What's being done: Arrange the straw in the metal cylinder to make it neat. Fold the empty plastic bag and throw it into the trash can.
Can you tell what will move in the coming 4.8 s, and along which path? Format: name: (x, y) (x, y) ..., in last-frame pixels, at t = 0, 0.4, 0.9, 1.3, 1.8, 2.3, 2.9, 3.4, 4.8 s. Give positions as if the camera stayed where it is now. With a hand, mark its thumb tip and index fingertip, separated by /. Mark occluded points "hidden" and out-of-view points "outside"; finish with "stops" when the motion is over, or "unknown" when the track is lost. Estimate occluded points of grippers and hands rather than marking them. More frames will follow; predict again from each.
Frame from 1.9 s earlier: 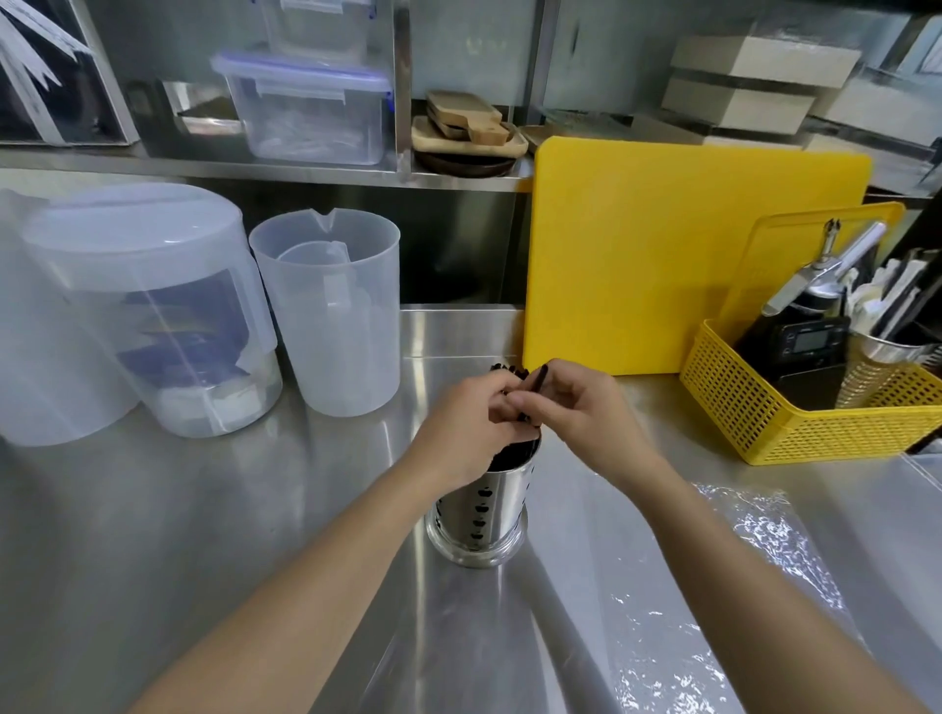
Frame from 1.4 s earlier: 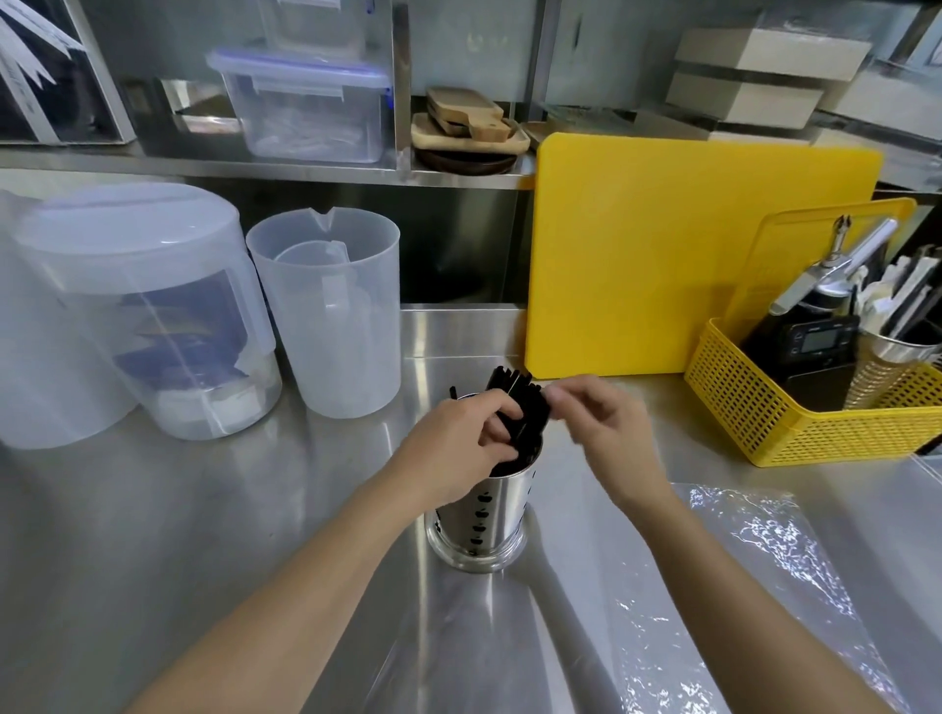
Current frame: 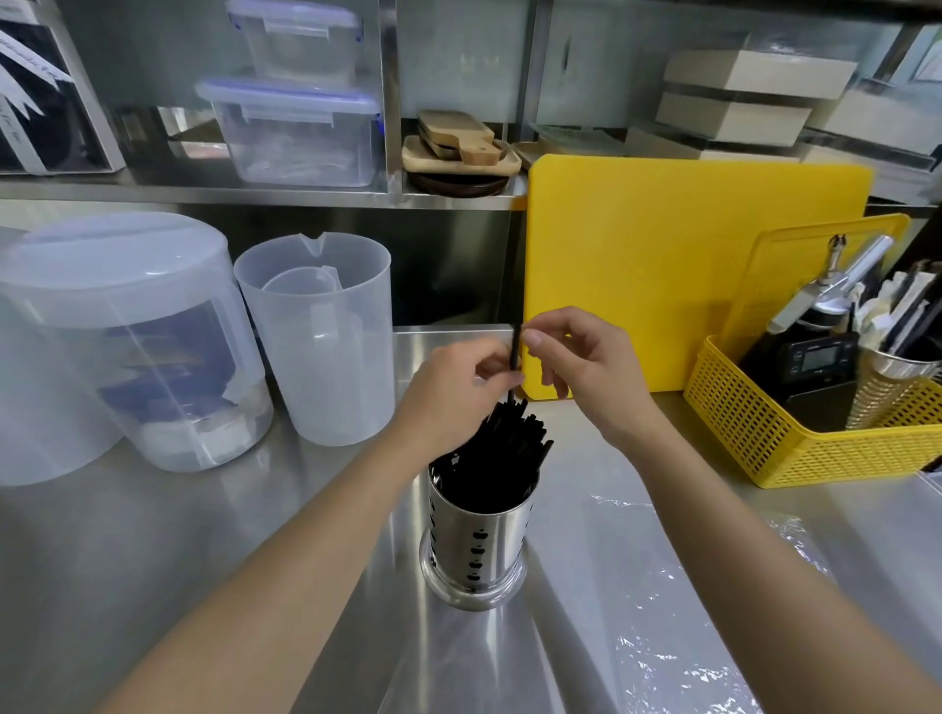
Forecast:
single black straw: (515, 358) (452, 329) (536, 359) (529, 350) hidden hidden hidden hidden hidden
clear plastic bag: (699, 618) (699, 618) (699, 618) (699, 618) (699, 618) (699, 618) (699, 618) (699, 618) outside
left hand: (522, 370)/(528, 364) (436, 302)/(443, 302) (495, 370)/(509, 342) (517, 382)/(531, 360) (486, 457)/(506, 443) (482, 406)/(495, 380) (481, 411)/(473, 384) (572, 437)/(565, 409) (647, 631)/(650, 634)
right hand: (523, 333)/(522, 334) (491, 397)/(489, 392) (529, 360)/(514, 361) (521, 336)/(525, 353) (500, 452)/(497, 457) (509, 432)/(503, 429) (522, 429)/(514, 421) (632, 480)/(625, 449) (841, 675)/(838, 670)

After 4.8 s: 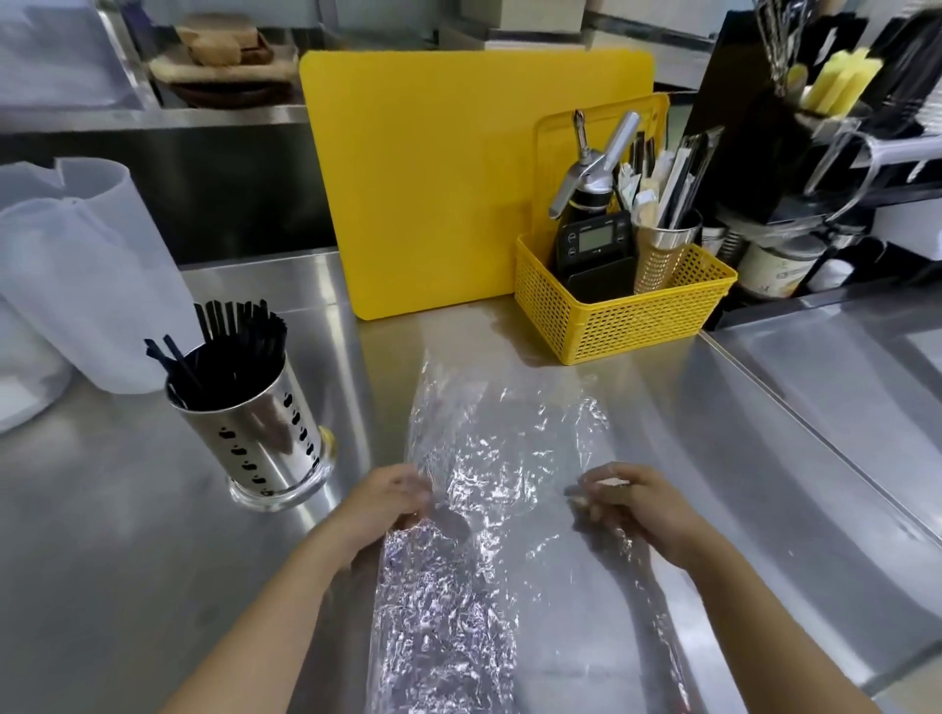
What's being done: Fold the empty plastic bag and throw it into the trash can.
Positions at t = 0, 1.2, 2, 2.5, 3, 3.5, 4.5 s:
clear plastic bag: (512, 537) (516, 617) (508, 615) (493, 532) (490, 570) (491, 671) outside
left hand: (428, 493)/(432, 495) (375, 545)/(392, 550) (405, 502)/(396, 460) (396, 450)/(436, 472) (421, 527)/(417, 528) (396, 553)/(418, 557) (417, 631)/(407, 658)
right hand: (588, 493)/(583, 489) (619, 542)/(615, 539) (587, 510)/(580, 485) (554, 487)/(559, 481) (554, 521)/(547, 533) (574, 558)/(565, 558) (556, 609)/(565, 620)

